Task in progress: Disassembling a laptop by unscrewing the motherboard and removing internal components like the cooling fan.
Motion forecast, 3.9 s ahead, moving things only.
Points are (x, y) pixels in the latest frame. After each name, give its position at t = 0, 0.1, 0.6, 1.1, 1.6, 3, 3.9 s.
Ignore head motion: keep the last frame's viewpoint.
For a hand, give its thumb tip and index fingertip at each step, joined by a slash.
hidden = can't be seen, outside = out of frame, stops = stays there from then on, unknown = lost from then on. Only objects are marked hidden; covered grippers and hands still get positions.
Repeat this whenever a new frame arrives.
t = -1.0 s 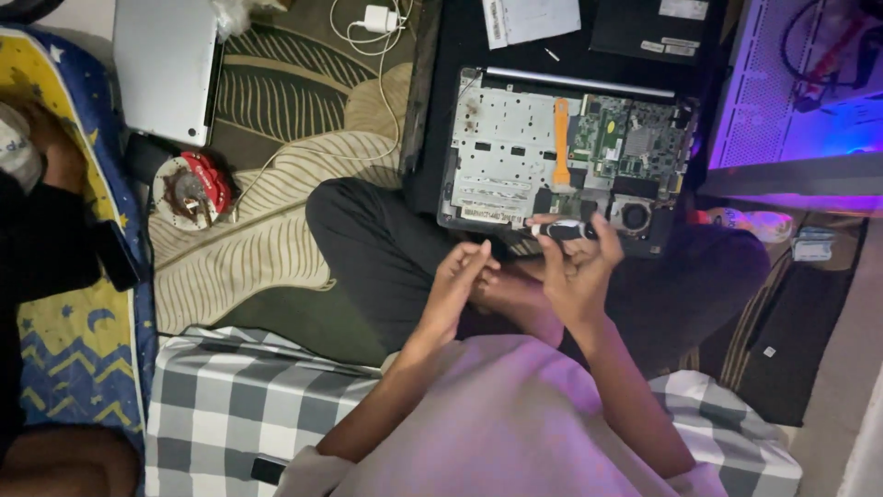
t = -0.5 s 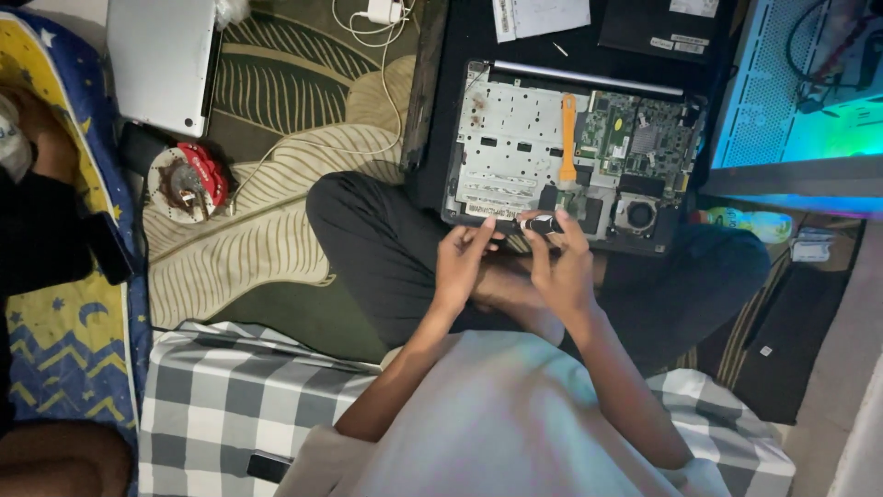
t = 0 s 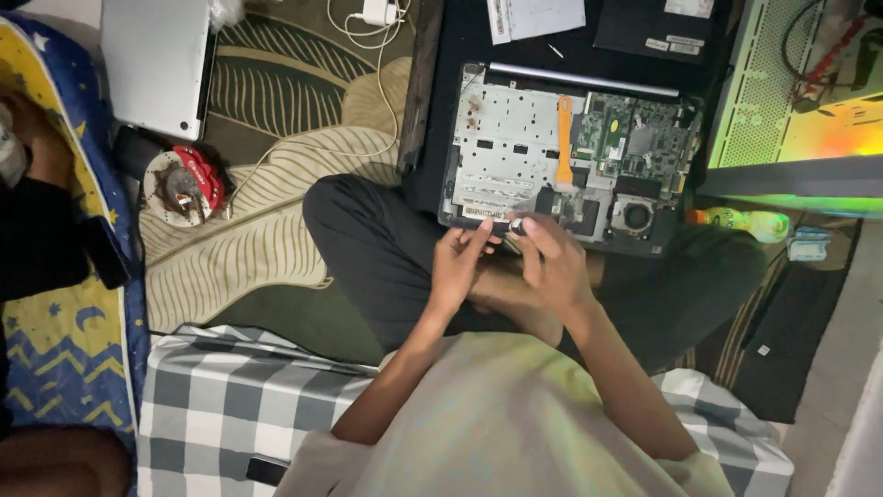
black and white screwdriver: (515, 226) (514, 227) (522, 233) (529, 227) (525, 231) (528, 240) (525, 238)
left hand: (488, 224)/(491, 232) (488, 224)/(492, 233) (487, 224)/(489, 237) (489, 225)/(491, 237) (494, 220)/(514, 242) (489, 224)/(500, 251) (498, 219)/(511, 244)
right hand: (514, 226)/(517, 220) (509, 225)/(515, 215) (511, 232)/(530, 229) (505, 234)/(537, 220) (516, 235)/(532, 227) (507, 243)/(532, 237) (517, 240)/(519, 238)

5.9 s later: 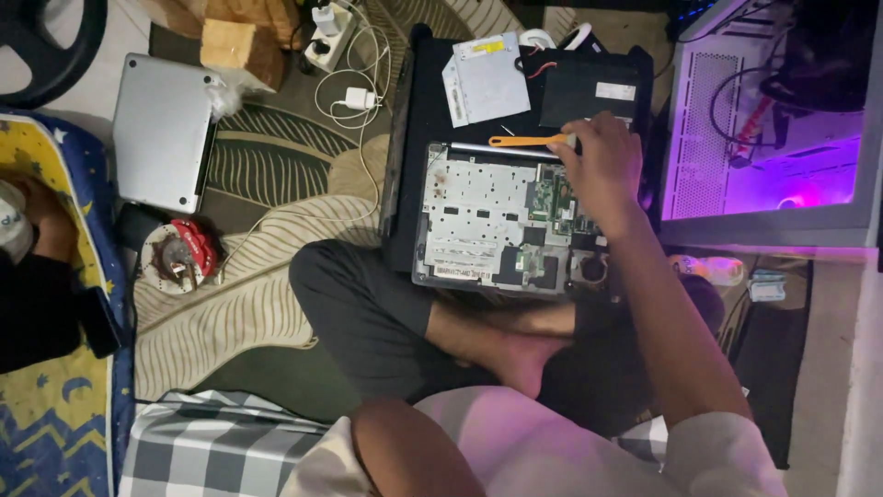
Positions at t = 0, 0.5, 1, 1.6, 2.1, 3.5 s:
flat black laptop battery: (590, 92) (590, 92) (583, 102) (590, 110) (571, 275) (467, 241)
right hand: (552, 144)/(569, 132) (587, 102)/(612, 53) (579, 118)/(607, 68) (608, 82)/(626, 77) (616, 263)/(610, 242) (498, 210)/(499, 207)

